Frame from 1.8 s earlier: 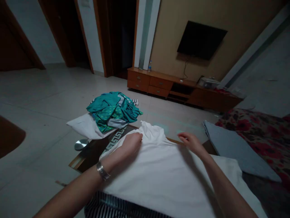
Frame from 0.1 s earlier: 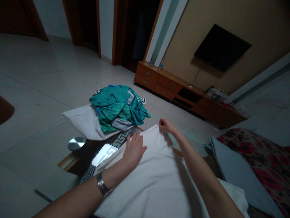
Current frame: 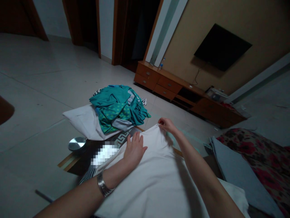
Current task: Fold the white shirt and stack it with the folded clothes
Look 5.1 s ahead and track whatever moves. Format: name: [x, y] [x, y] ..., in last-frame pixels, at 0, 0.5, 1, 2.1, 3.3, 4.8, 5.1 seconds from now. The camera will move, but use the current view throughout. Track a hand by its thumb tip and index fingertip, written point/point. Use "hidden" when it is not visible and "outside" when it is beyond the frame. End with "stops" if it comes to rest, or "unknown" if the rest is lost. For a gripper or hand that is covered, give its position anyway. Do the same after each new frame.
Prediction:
white shirt: [161, 185] [161, 187] [168, 191] [171, 194] [172, 197] [178, 194] [181, 197]
left hand: [145, 145]/[143, 136] [138, 139]/[137, 135] [138, 137]/[135, 136] [132, 139]/[134, 139] [130, 135]/[134, 136] [175, 159]/[172, 161] [182, 167]/[175, 170]
right hand: [161, 126]/[159, 124] [158, 126]/[157, 126] [166, 127]/[166, 130] [168, 132]/[168, 120] [173, 148]/[171, 146] stops

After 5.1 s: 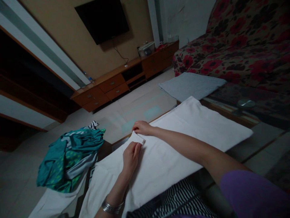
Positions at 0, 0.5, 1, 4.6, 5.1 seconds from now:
white shirt: [163, 156] [167, 156] [157, 163] [184, 132] [180, 136]
left hand: [139, 144]/[141, 149] [150, 151]/[145, 138] [90, 181]/[87, 178] unknown
right hand: [135, 131]/[133, 132] [135, 131]/[133, 132] [137, 125]/[132, 125] [237, 127]/[230, 120] [248, 122]/[246, 127]

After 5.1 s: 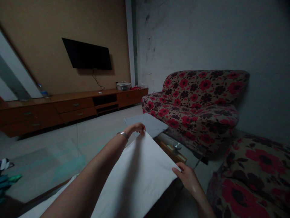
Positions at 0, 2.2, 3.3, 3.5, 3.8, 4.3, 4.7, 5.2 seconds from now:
white shirt: [127, 185] outside outside outside outside outside outside outside
left hand: [151, 130]/[149, 130] outside outside outside outside outside outside outside

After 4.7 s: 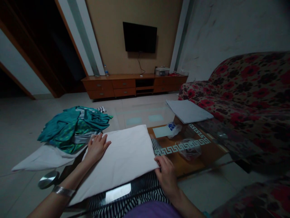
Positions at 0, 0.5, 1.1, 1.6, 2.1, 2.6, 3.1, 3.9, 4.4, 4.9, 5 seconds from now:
white shirt: [123, 157] [126, 159] [124, 160] [127, 160] [144, 152] [143, 153] [144, 154] [157, 141] [155, 138] [148, 141] [148, 143]
left hand: [109, 141]/[107, 136] [110, 143]/[108, 137] [109, 144]/[104, 137] [113, 141]/[110, 135] [135, 126]/[134, 123] [111, 148]/[107, 143] [116, 147]/[116, 143] [140, 128]/[141, 127] [137, 125]/[141, 124] [142, 125]/[148, 113] [149, 125]/[157, 118]
right hand: [160, 168]/[155, 162] [160, 155]/[155, 152] [144, 132]/[143, 128] [147, 131]/[147, 128] [187, 137]/[185, 135] [164, 133]/[164, 130] [166, 136]/[165, 134] [179, 126]/[178, 125] [178, 124]/[176, 123] [168, 122]/[164, 122] [169, 124]/[164, 124]

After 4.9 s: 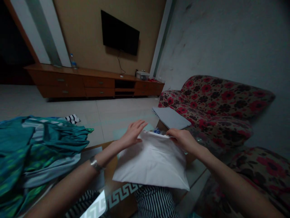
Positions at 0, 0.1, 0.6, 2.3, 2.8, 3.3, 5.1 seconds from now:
white shirt: [152, 162] [153, 164] [166, 158] [180, 109] [180, 111] [181, 109] [176, 117]
left hand: [140, 141]/[146, 127] [148, 141]/[157, 132] [144, 133]/[144, 133] [174, 96]/[173, 89] [173, 124]/[174, 123] [178, 113]/[176, 114] unknown
right hand: [172, 138]/[166, 137] [175, 141]/[168, 140] [189, 139]/[185, 139] [188, 110]/[186, 109] unknown

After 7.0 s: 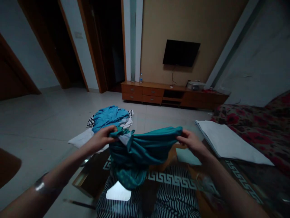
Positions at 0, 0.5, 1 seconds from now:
teal patterned jersey: [138, 151] [158, 157] [157, 164]
left hand: [119, 139]/[115, 136] [123, 125]/[120, 121] [134, 139]/[134, 132]
right hand: [175, 138]/[175, 136] [218, 135]/[219, 134] [170, 163]/[169, 159]

